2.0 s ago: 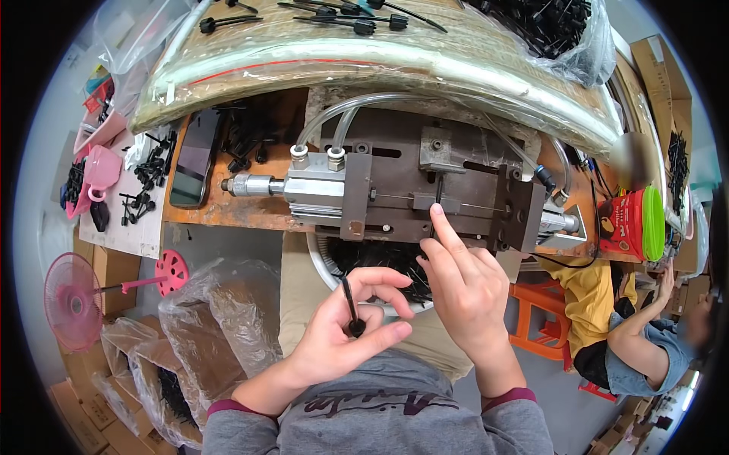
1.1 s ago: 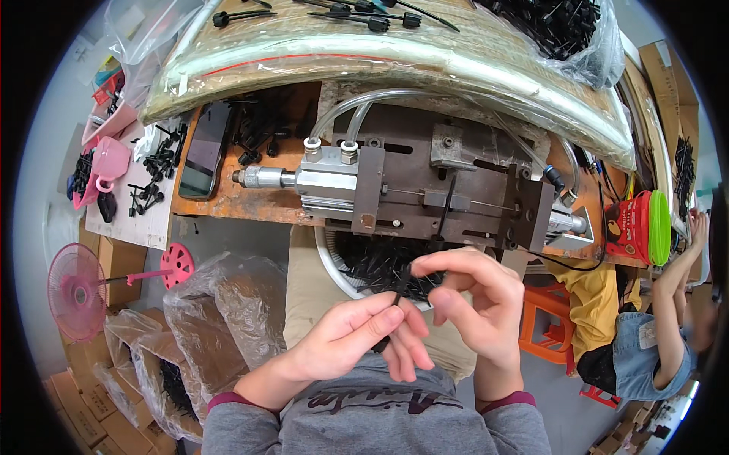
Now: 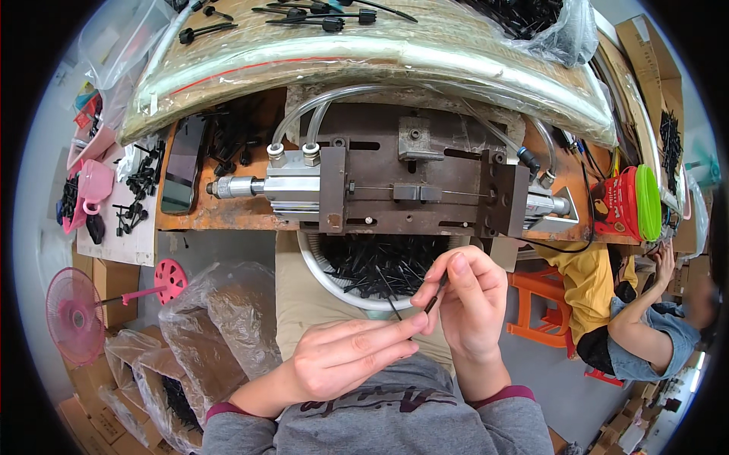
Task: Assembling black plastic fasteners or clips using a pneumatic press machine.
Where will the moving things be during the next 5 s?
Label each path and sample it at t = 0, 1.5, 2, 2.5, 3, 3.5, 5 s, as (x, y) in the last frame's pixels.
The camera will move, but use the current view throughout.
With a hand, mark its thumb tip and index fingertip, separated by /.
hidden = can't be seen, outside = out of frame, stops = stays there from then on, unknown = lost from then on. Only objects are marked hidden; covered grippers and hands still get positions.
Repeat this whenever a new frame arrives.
black plastic tie fastener: (432, 303) (418, 216) (420, 181) (420, 179) hidden hidden hidden
left hand: (398, 357)/(411, 343) (403, 283)/(407, 264) (410, 253)/(414, 234) (409, 253)/(413, 232) (433, 325)/(441, 288) (409, 329)/(418, 289) (420, 309)/(423, 283)
right hand: (460, 258)/(429, 270) (440, 272)/(428, 264) (436, 285)/(426, 276) (456, 200)/(464, 184) (295, 29)/outside (405, 23)/(395, 4) (504, 185)/(504, 150)

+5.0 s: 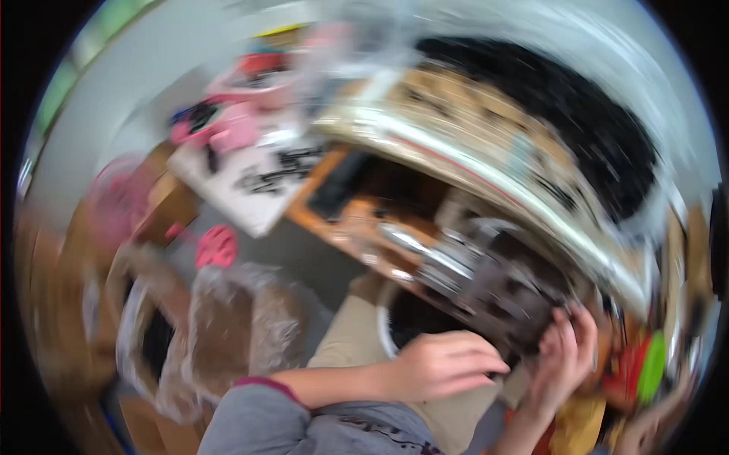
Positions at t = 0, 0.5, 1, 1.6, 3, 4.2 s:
black plastic tie fastener: hidden hidden hidden hidden (482, 324) (501, 368)
left hand: (484, 382)/(500, 365) (477, 397)/(485, 376) (407, 412)/(417, 392) (428, 409)/(429, 396) (453, 364)/(473, 352) (458, 403)/(475, 390)
right hand: (563, 327)/(572, 305) (557, 327)/(564, 314) (470, 302)/(482, 286) (466, 329)/(480, 312) (484, 346)/(494, 337) (534, 342)/(517, 346)

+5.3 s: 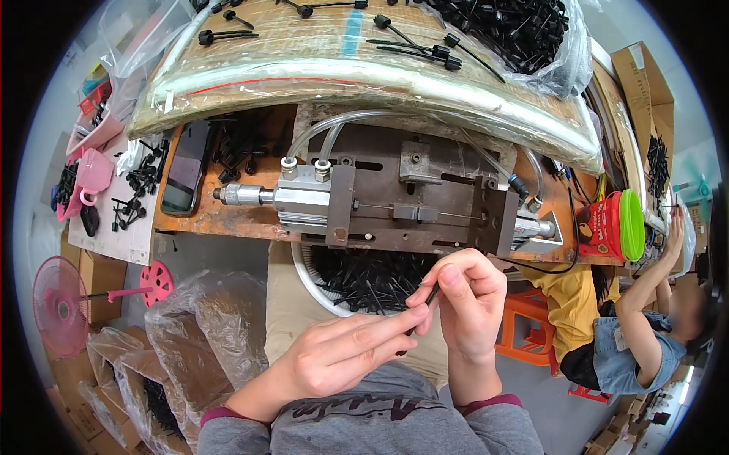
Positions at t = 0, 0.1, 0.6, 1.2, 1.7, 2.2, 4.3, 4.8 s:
black plastic tie fastener: (428, 300) (429, 299) (425, 295) (417, 206) (417, 202) (417, 224) hidden hidden
black plastic tie fastener: (419, 56) (419, 56) (419, 56) (419, 56) (419, 56) (410, 49) (416, 202) (417, 209)
black plastic tie fastener: (409, 45) (409, 45) (409, 45) (409, 45) (409, 45) (405, 42) (503, 243) (485, 242)
black plastic tie fastener: (473, 56) (473, 56) (473, 56) (473, 56) (473, 56) hidden (556, 272) (540, 269)
left hand: (394, 356)/(407, 336) (394, 355)/(407, 335) (394, 346)/(407, 326) (406, 275)/(412, 253) (408, 268)/(411, 252) (405, 295)/(410, 276) (396, 270)/(412, 248) (416, 281)/(428, 252)
right hand: (450, 267)/(430, 279) (449, 265)/(430, 280) (435, 272)/(422, 279) (436, 286)/(434, 278) (508, 168)/(509, 147) (415, 55)/(425, 45) (540, 264)/(538, 242) (520, 262)/(519, 231)

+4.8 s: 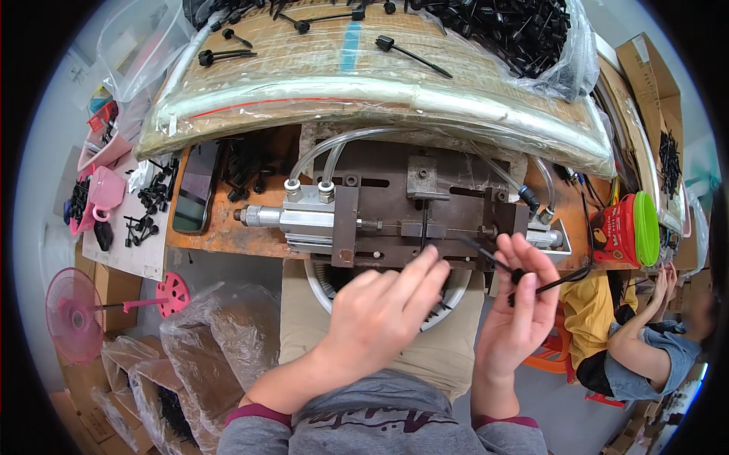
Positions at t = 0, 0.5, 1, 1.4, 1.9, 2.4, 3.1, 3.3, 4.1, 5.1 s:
black plastic tie fastener: (493, 259) (418, 280) (425, 223) (425, 218) hidden hidden hidden hidden hidden hidden
black plastic tie fastener: (551, 284) (490, 310) (502, 303) (495, 295) (464, 298) (424, 222) (424, 215) (429, 226) hidden hidden
black plastic tie fastener: (412, 56) (412, 56) (412, 56) (412, 56) (412, 56) (412, 56) (412, 56) (412, 51) (430, 322) (450, 322)
left hand: (425, 298)/(437, 269) (436, 328)/(441, 306) (415, 290)/(422, 267) (415, 288)/(420, 268) (426, 349)/(443, 331) (417, 291)/(421, 271) (418, 283)/(419, 267) (424, 305)/(424, 285) (408, 368)/(422, 345) (415, 369)/(428, 357)
right hand: (531, 277)/(529, 245) (475, 312)/(465, 270) (517, 298)/(483, 302) (493, 296)/(468, 288) (450, 308)/(445, 305) (461, 299)/(452, 288) (473, 156)/(478, 141) (428, 52)/(436, 45) (455, 279)/(442, 281) (477, 286)/(453, 290)

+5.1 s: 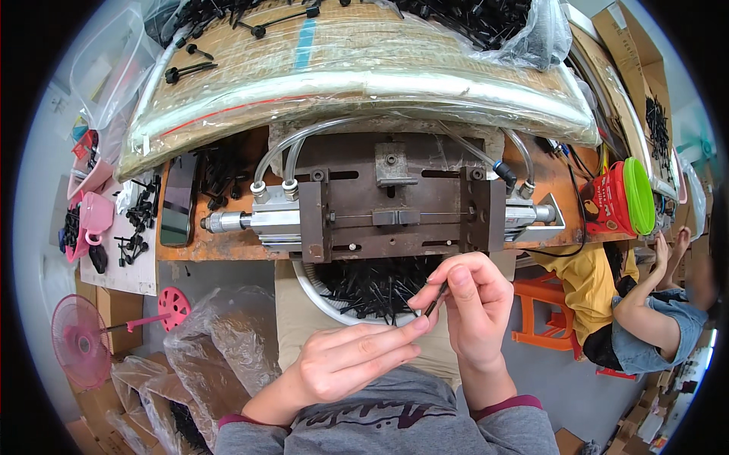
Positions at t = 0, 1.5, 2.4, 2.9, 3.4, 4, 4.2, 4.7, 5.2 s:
black plastic tie fastener: (429, 309) (429, 309) (421, 296) (397, 203) (400, 202) hidden hidden hidden hidden
black plastic tie fastener: (248, 26) (248, 26) (248, 26) (248, 26) (248, 26) (274, 27) (306, 27) (419, 161) (495, 259)
black plastic tie fastener: (292, 17) (292, 17) (292, 17) (292, 17) (292, 17) (319, 81) (334, 117) (386, 247) (396, 209)
left hand: (403, 360)/(413, 346) (405, 358)/(413, 343) (398, 349)/(404, 329) (399, 272)/(401, 255) (395, 271)/(396, 255) (405, 347)/(402, 303) (406, 350)/(406, 311) (405, 309)/(397, 274) (397, 280)/(399, 257)
right hand: (455, 270)/(431, 275) (443, 285)/(426, 284) (417, 299)/(406, 286) (433, 300)/(428, 293) (407, 221)/(410, 215) (285, 32)/(298, 23) (327, 31)/(337, 29) (394, 204)/(382, 216) (476, 261)/(442, 259)

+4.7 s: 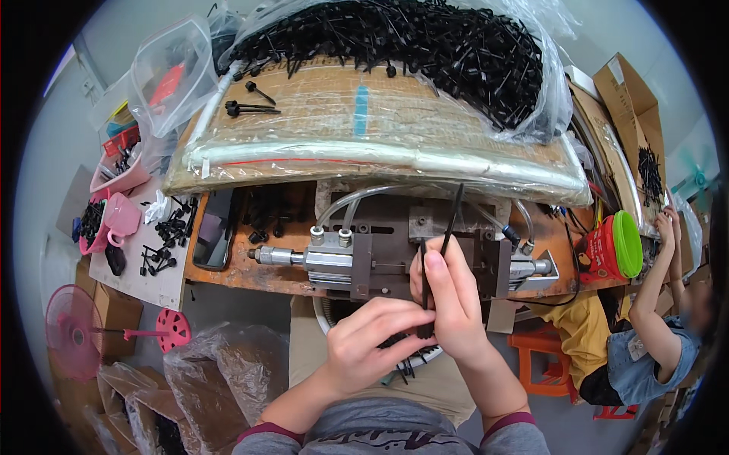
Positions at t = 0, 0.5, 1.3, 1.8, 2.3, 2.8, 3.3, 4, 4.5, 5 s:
black plastic tie fastener: (451, 224) (501, 300) (463, 319) (422, 265) (425, 256) hidden hidden hidden hidden hidden
black plastic tie fastener: (425, 287) (424, 260) (423, 276) hidden hidden hidden hidden hidden hidden hidden
black plastic tie fastener: (261, 93) (261, 93) (261, 93) (261, 93) (261, 93) hidden hidden (418, 325) (424, 256) (423, 265)
black plastic tie fastener: (251, 106) (251, 106) (251, 106) (251, 106) (251, 106) (263, 98) (278, 89) (393, 324) (362, 317) (361, 314)
black plastic tie fastener: (254, 111) (254, 111) (254, 111) (254, 111) (254, 111) hidden hidden (401, 336) (375, 326) (377, 326)
left hand: (430, 339)/(429, 308) (417, 320)/(422, 300) (431, 355)/(435, 334) (414, 326)/(422, 307) (421, 317)/(422, 301) (265, 95)/(283, 70) (275, 98)/(276, 90) (404, 333)/(411, 317) (380, 323)/(385, 293) (381, 322)/(386, 293)
right hand: (430, 255)/(419, 264) (486, 302)/(459, 301) (453, 325)/(448, 329) (457, 318)/(447, 309) (440, 338)/(439, 327) (433, 352)/(431, 341) (429, 357)/(428, 347) (420, 363)/(423, 349) (425, 317)/(424, 300) (415, 328)/(421, 312)

